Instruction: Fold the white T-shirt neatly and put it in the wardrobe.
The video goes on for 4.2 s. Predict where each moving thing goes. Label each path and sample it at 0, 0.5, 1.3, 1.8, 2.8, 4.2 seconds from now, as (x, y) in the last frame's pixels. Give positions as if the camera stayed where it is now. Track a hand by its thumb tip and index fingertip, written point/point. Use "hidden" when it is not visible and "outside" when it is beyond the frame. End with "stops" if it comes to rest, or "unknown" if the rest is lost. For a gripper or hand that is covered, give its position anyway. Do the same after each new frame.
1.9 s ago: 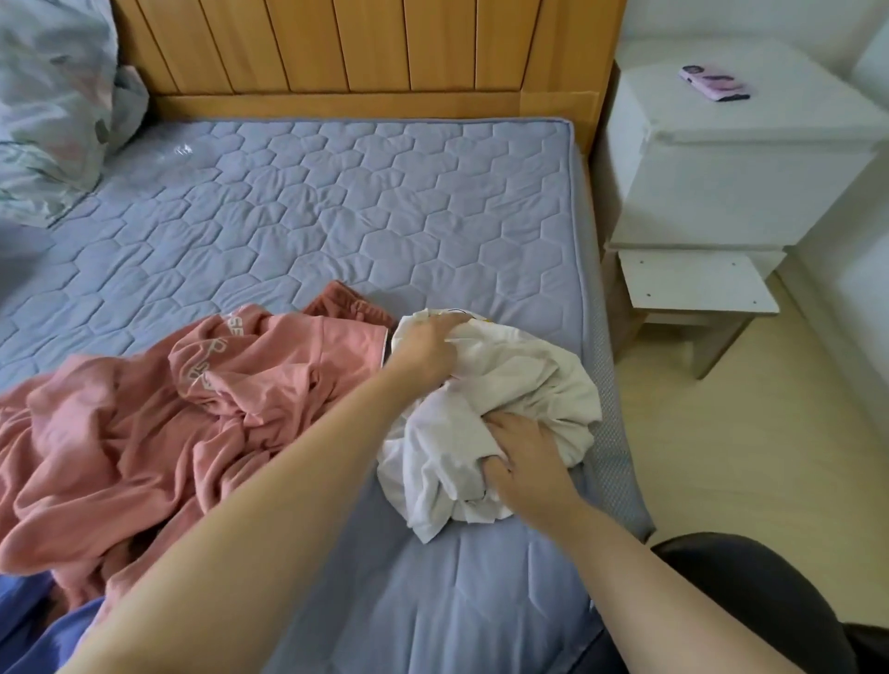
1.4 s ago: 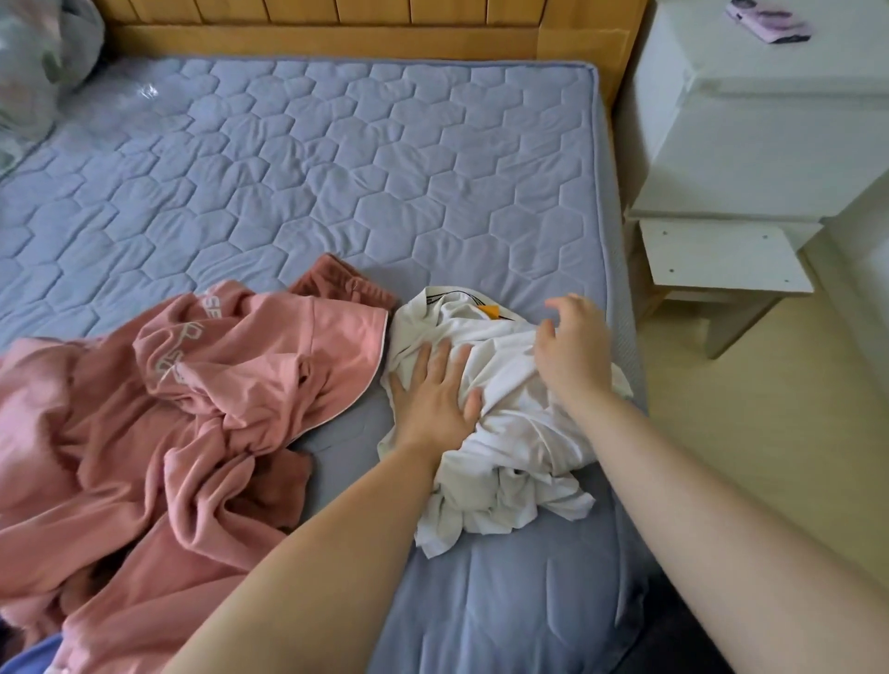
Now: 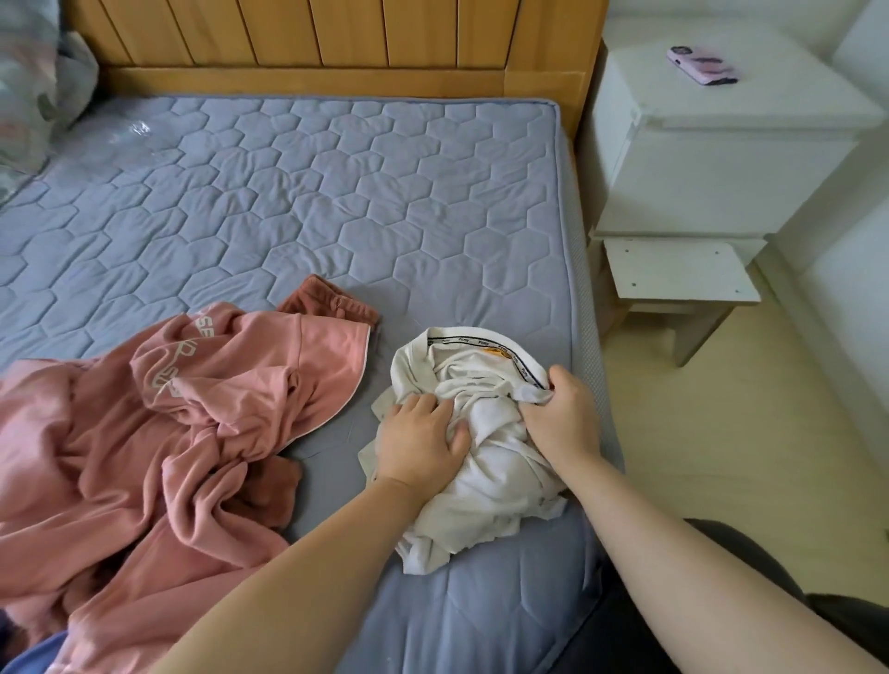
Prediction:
white T-shirt: (479, 438) (501, 452) (590, 473) (488, 291) (461, 344) (446, 389)
left hand: (460, 422)/(444, 432) (461, 361)/(451, 269) (432, 326)/(433, 323) (408, 1)/outside (344, 423)/(349, 425) (267, 465)/(279, 419)
right hand: (529, 395)/(549, 398) (576, 337)/(541, 326) (759, 409)/(783, 380) (568, 35)/(676, 3) (556, 433)/(551, 431) (585, 431)/(555, 416)

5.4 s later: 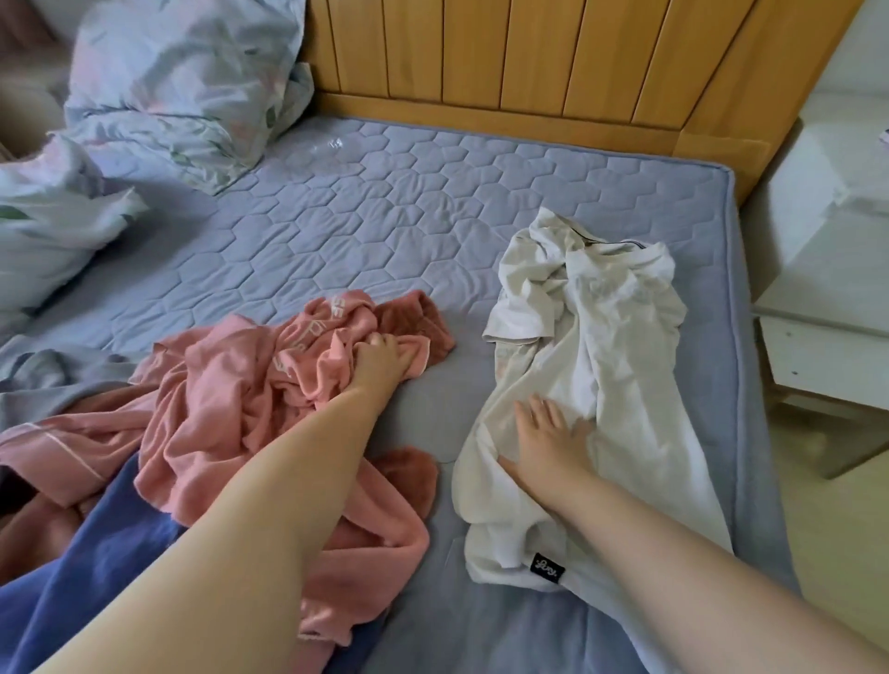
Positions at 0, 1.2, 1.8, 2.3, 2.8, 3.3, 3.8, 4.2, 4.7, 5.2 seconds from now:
white T-shirt: (590, 396) (575, 381) (584, 403) (585, 417) (591, 428) (578, 426) (581, 439) (584, 448) (558, 420) (555, 411)
left hand: (402, 351)/(421, 339) (365, 278)/(346, 286) (497, 443)/(490, 404) (528, 586)/(474, 471) (374, 506)/(401, 513) (444, 569)/(432, 507) (363, 606)/(367, 576) (371, 626)/(386, 578) (617, 438)/(601, 393) (609, 426)/(579, 385)
right hand: (490, 445)/(518, 392) (548, 401)/(567, 350) (593, 465)/(624, 433) (580, 592)/(562, 568) (606, 553)/(594, 557) (537, 615)/(553, 587) (577, 596)/(593, 619) (576, 601)/(590, 621) (679, 487)/(696, 471) (653, 347)/(641, 363)

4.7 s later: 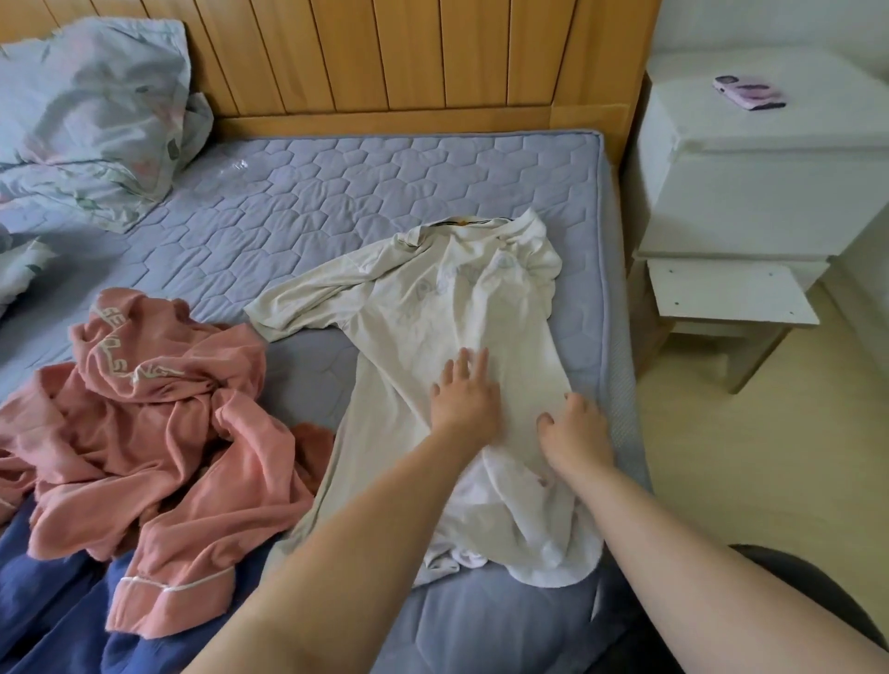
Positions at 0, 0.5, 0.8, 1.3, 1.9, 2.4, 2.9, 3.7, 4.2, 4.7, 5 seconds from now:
white T-shirt: (444, 375) (457, 371) (453, 362) (458, 378) (459, 390) (482, 419) (496, 434) (492, 438) (489, 431) stops
left hand: (492, 380)/(479, 345) (500, 375)/(476, 345) (496, 383)/(476, 357) (505, 376)/(483, 347) (510, 397)/(497, 359) (610, 611)/(584, 502) (592, 543)/(589, 532) (534, 619)/(497, 628) (583, 572)/(583, 552) (561, 567)/(570, 576) (557, 471)/(567, 482)
right hand: (550, 411)/(568, 396) (539, 300)/(533, 317) (627, 261)/(635, 268) (615, 288)/(610, 293) (563, 418)/(574, 442) (667, 494)/(667, 504) (707, 560)/(680, 541) (613, 609)/(619, 613) (682, 539)/(687, 572) (638, 521)/(647, 505) (681, 516)/(689, 553)

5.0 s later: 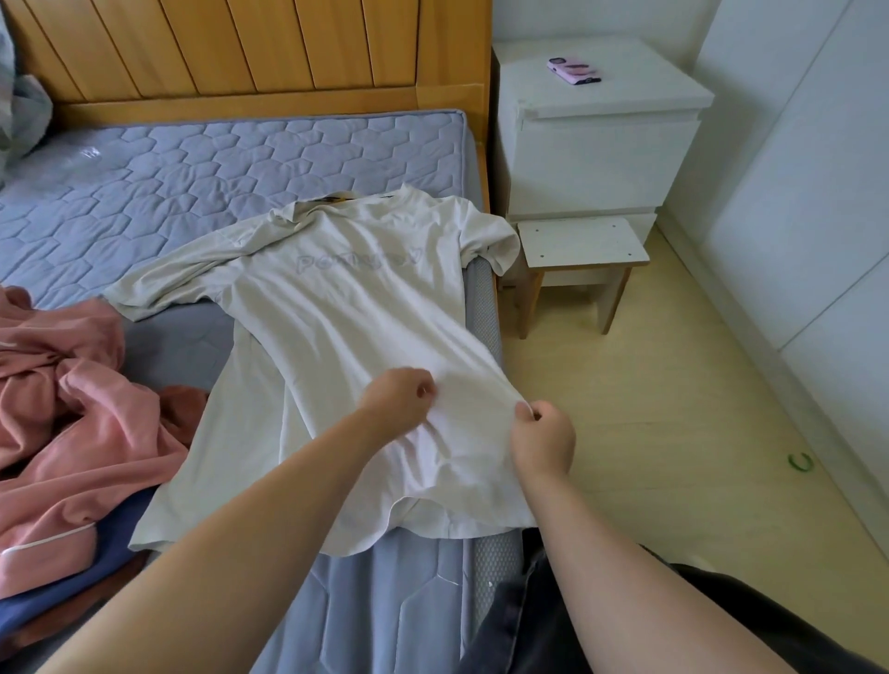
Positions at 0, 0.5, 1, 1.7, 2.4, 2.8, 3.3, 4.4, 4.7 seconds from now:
white T-shirt: (354, 361) (349, 357) (346, 360) (362, 355) (354, 361) (345, 354) (337, 362) (309, 375) (321, 375)
left hand: (423, 390)/(434, 399) (399, 383)/(388, 349) (394, 381)/(387, 348) (391, 383)/(386, 349) (271, 519)/(286, 470) (189, 509)/(208, 507) (140, 551)/(128, 564) (26, 596)/(47, 584) (8, 608)/(3, 601)
right hand: (525, 406)/(527, 430) (481, 358)/(467, 381) (446, 326)/(458, 342) (509, 389)/(516, 401) (358, 531)/(370, 474) (428, 475)/(419, 473) (473, 524)/(437, 512) (433, 507)/(414, 511) (439, 534)/(412, 532)

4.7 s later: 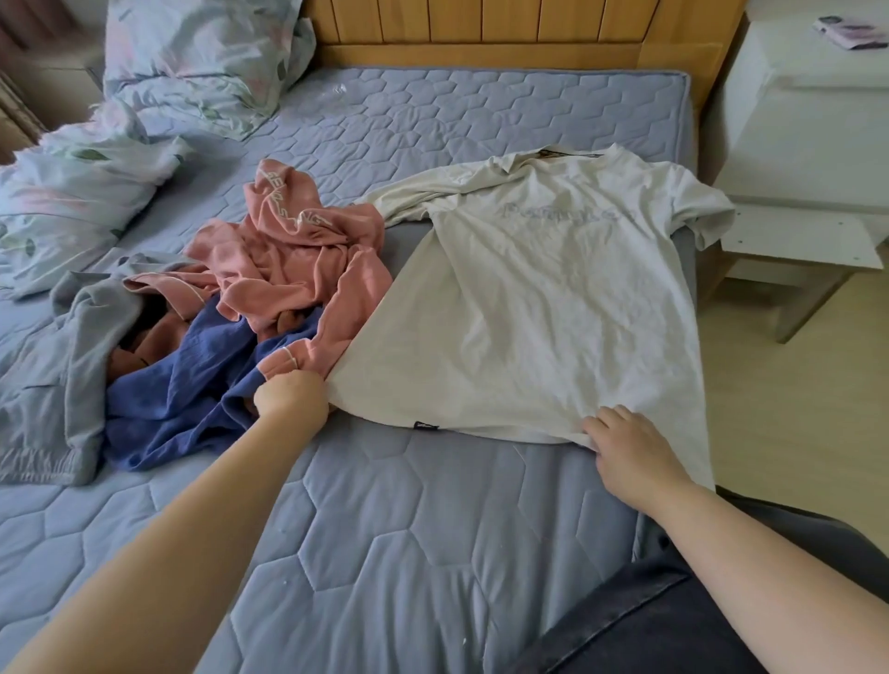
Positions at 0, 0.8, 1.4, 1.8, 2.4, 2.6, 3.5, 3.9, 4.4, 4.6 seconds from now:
white T-shirt: (549, 295) (543, 280) (541, 287) (543, 300) (546, 303) (542, 304) (542, 306) (535, 309) (517, 318) (517, 318)
left hand: (313, 400)/(305, 396) (498, 378)/(496, 370) (489, 416)/(500, 422) (431, 420)/(447, 395) (339, 399)/(342, 404) (416, 413)/(426, 379) (612, 466)/(603, 475) (622, 457)/(632, 404) (581, 281)/(565, 263) (601, 257)/(572, 239)
right hand: (617, 455)/(595, 445) (617, 370)/(638, 397) (630, 412)/(633, 416) (603, 457)/(593, 447) (628, 488)/(593, 476) (612, 471)/(580, 448) (705, 449)/(715, 436) (711, 457)/(727, 408) (658, 315)/(657, 282) (643, 258)/(637, 234)

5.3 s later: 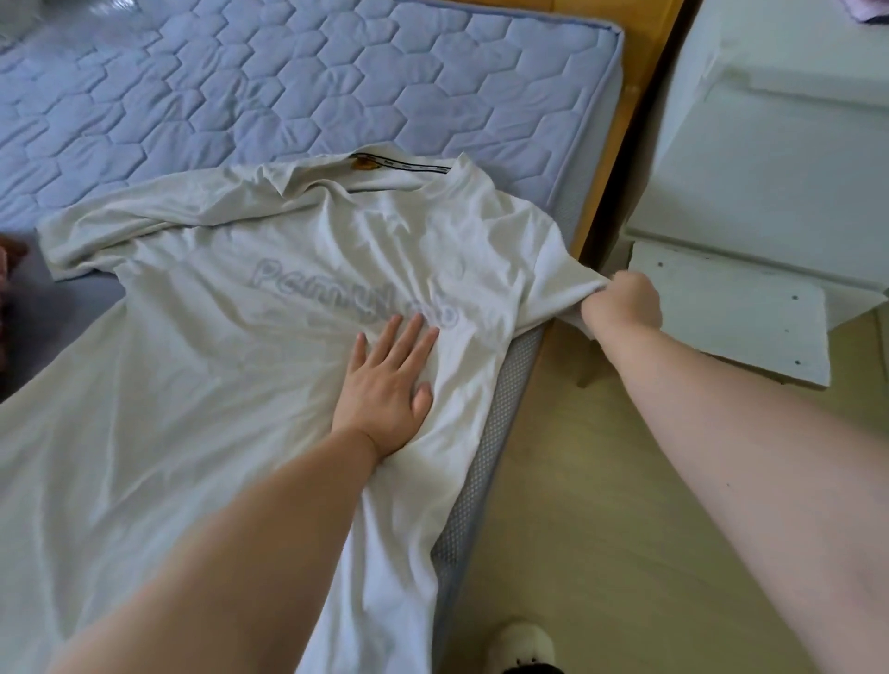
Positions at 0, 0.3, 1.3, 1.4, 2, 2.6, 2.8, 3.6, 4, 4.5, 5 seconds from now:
white T-shirt: (278, 396) (275, 406) (261, 414) (262, 419) (256, 403) (266, 420) (264, 413) (271, 409) (264, 432) (268, 439) (214, 434)
left hand: (424, 381)/(430, 328) (427, 378)/(426, 340) (511, 332)/(490, 304) (496, 329)/(487, 307) (469, 322)/(483, 341) (461, 303)/(470, 312) (461, 309)/(469, 327) (524, 338)/(525, 320) (565, 400)/(607, 332) (605, 334)/(607, 343) (414, 330)/(408, 312)
right hand: (610, 291)/(604, 295) (609, 281)/(605, 274) (574, 296)/(589, 249) (580, 326)/(575, 288) (572, 281)/(555, 299) (611, 237)/(594, 246) (571, 310)/(562, 321) (605, 255)/(610, 288) (627, 269)/(609, 280) (658, 230)/(621, 218) (462, 166)/(506, 183)

